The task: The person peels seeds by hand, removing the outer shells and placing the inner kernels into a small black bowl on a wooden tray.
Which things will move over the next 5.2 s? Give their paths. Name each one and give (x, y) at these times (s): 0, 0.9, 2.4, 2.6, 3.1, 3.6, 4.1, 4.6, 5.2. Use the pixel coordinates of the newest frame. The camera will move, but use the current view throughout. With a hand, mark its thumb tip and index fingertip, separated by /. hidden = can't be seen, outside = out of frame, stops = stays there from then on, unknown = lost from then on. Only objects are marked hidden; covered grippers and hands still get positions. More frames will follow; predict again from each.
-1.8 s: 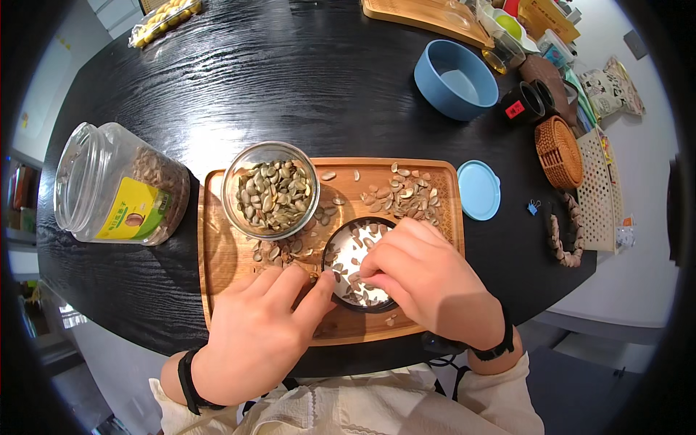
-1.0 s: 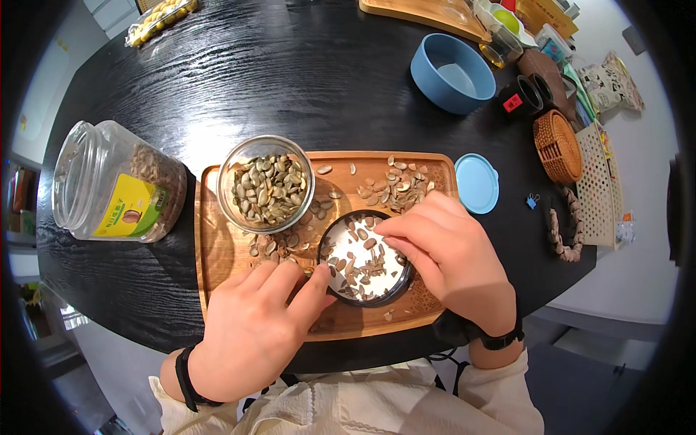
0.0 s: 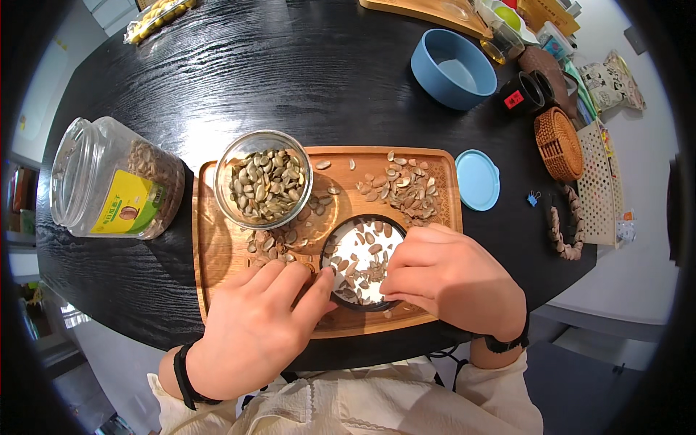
left hand: (324, 312)/(327, 275) (325, 312)/(330, 275) outside/(381, 416) outside/(353, 419) (283, 288)/(296, 262) (307, 293)/(307, 263) (315, 287)/(305, 262) (316, 286)/(306, 261) (330, 298)/(332, 269)
right hand: (404, 298)/(398, 289) (401, 289)/(406, 277) (395, 266)/(395, 255) (392, 269)/(398, 259) (395, 258)/(384, 236) (392, 278)/(392, 264) (384, 276)/(390, 263) (389, 268)/(384, 258) (384, 275)/(380, 259)

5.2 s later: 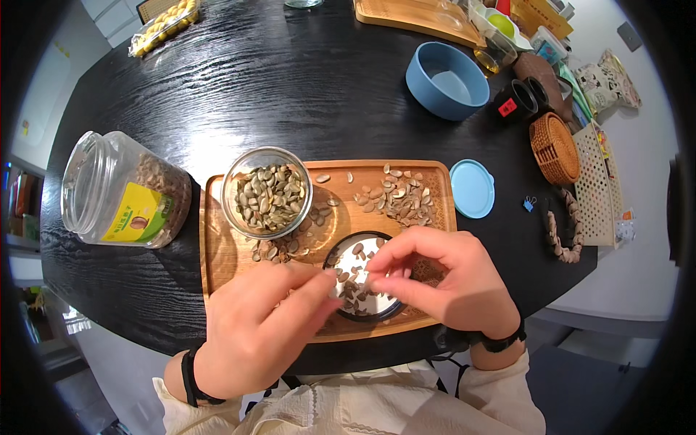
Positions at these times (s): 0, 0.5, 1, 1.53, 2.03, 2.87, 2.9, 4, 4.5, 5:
brown pumpkin seed: (370, 285) (361, 311) (361, 310) (361, 320) (362, 325) (404, 361) (416, 362) (441, 290) stops
left hand: (331, 303)/(332, 276) (335, 322)/(353, 309) (335, 321)/(348, 298) (341, 333)/(347, 321) (343, 339)/(347, 328) (308, 284)/(311, 265) (299, 276)/(303, 257) (340, 336)/(343, 315) outside outside
right hand: (382, 282)/(378, 266) (367, 312)/(351, 281) (364, 308)/(380, 272) (373, 316)/(375, 294) (371, 309)/(384, 299) (408, 339)/(423, 295) (425, 350)/(443, 304) (449, 294)/(463, 246) (445, 289)/(467, 244) (446, 290)/(460, 245)

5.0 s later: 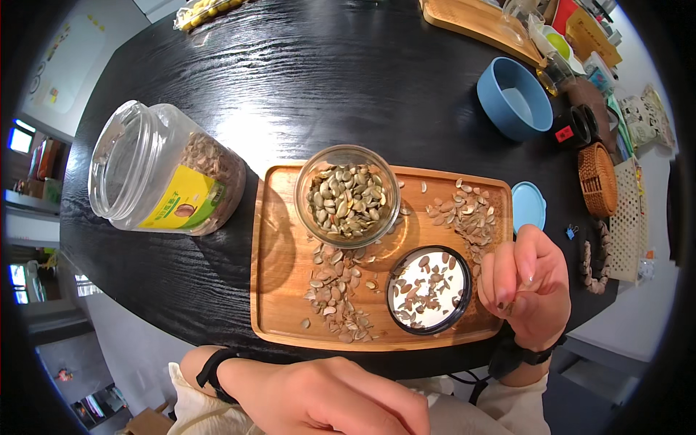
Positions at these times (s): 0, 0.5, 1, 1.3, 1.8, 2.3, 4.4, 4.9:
brown pumpkin seed: (507, 309) hidden hidden hidden hidden hidden (414, 310) hidden
left hand: outside (372, 337)/(366, 332) (362, 312)/(370, 299) (391, 328)/(366, 303) (379, 325)/(365, 305) (381, 317)/(367, 300) (405, 322)/(413, 306) outside
right hand: (513, 313)/(527, 270) (506, 341)/(530, 288) outside outside outside outside (432, 314)/(422, 287) (499, 236)/(502, 216)

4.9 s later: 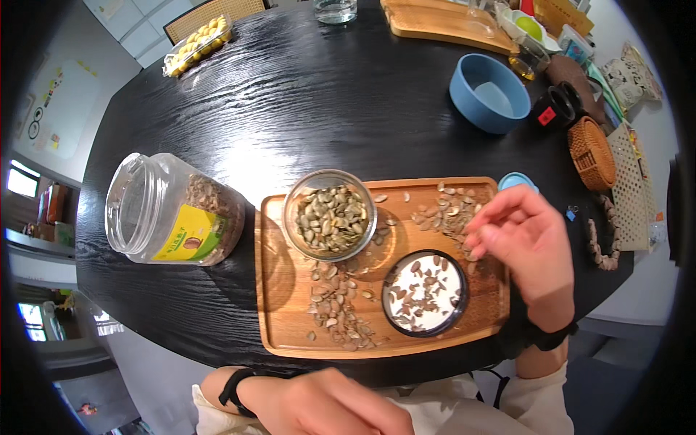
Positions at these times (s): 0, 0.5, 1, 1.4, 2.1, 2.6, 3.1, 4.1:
dark green pumpkin seed: hidden hidden hidden hidden hidden hidden (356, 273) (378, 292)
left hand: outside (383, 410)/(392, 406) (364, 317)/(364, 310) (363, 325)/(366, 306) outside/(426, 428) (353, 278)/(363, 246) (354, 277)/(352, 268) (369, 304)/(370, 287)
right hand: (482, 231)/(483, 210) (466, 245)/(458, 235) (436, 293)/(418, 268) (436, 289)/(422, 270) (437, 283)/(425, 262) (450, 270)/(454, 253) (442, 273)/(437, 253) (460, 302)/(454, 286)

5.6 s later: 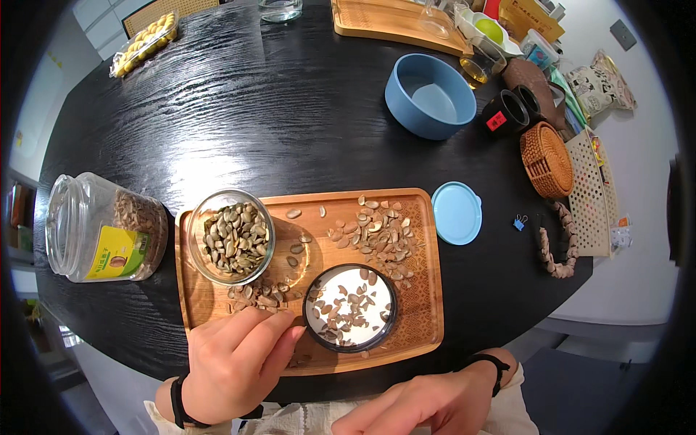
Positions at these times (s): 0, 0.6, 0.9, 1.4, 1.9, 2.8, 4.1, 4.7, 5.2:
left hand: (293, 333)/(286, 320) (287, 330)/(282, 310) (291, 329)/(288, 310) (297, 326)/(289, 313) (297, 327)/(289, 313) (285, 330)/(284, 310) (293, 330)/(288, 309) (284, 329)/(282, 312) (322, 404)/(335, 384)
right hand: outside outside (388, 291)/(385, 278) (385, 281)/(382, 274) (390, 285)/(389, 283) outside outside (380, 287)/(375, 273) (379, 289)/(386, 279)

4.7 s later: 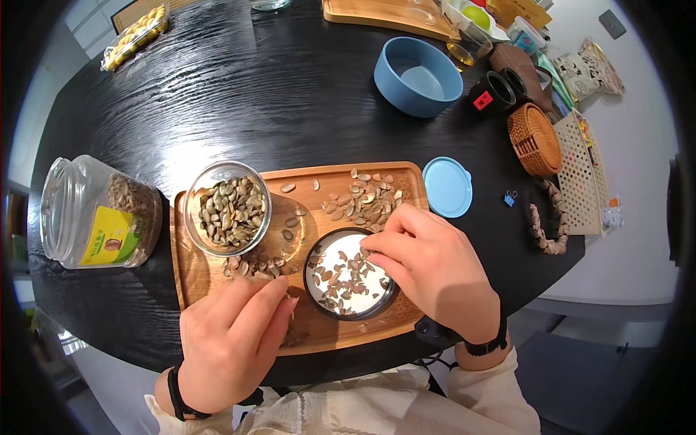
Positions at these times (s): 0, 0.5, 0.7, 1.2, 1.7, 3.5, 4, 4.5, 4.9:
left hand: (284, 305)/(282, 285) (325, 380)/(337, 356) outside outside (274, 310)/(275, 294) (294, 273)/(275, 274) (284, 300)/(290, 272) outside (309, 418)/(315, 396)
right hand: (377, 260)/(372, 246) (377, 262)/(383, 252) (387, 260)/(392, 248) (382, 264)/(388, 253) (387, 255)/(396, 248) (338, 415)/(331, 410) (394, 267)/(384, 258) (383, 261)/(382, 249) (399, 258)/(394, 238)

